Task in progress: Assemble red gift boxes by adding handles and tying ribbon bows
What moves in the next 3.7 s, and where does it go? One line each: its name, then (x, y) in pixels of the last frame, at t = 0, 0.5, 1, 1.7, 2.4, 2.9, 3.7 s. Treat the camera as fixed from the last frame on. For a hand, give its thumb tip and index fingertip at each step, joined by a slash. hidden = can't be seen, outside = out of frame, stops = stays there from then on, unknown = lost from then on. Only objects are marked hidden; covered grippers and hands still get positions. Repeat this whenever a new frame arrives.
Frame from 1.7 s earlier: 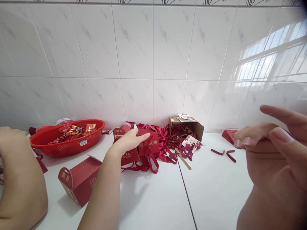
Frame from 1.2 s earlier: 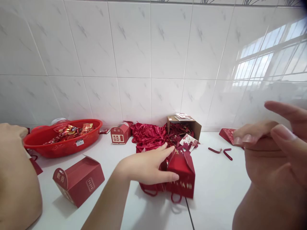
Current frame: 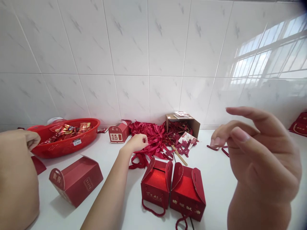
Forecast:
red satin ribbon: (139, 160) (137, 161) (155, 141) (175, 171) (174, 169) (163, 153) (163, 151)
left hand: (148, 145)/(146, 144) (147, 145)/(144, 146) (159, 135)/(161, 144) (181, 166)/(184, 178) (189, 162)/(177, 176) (174, 146)/(166, 158) (163, 143)/(163, 152)
right hand: (234, 130)/(233, 109) (204, 141)/(201, 121) (197, 146)/(195, 127) (181, 163)/(183, 172) (180, 154)/(184, 176) (176, 157)/(175, 169) (164, 176)/(156, 169)

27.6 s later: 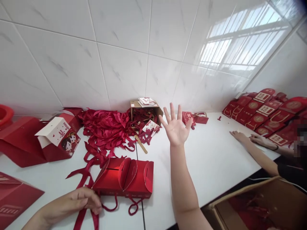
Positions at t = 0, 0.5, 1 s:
left hand: (90, 202)/(101, 207) (92, 198)/(105, 199) (95, 195)/(106, 198)
right hand: (181, 118)/(183, 104) (200, 123)/(187, 102) (190, 119)/(183, 137)

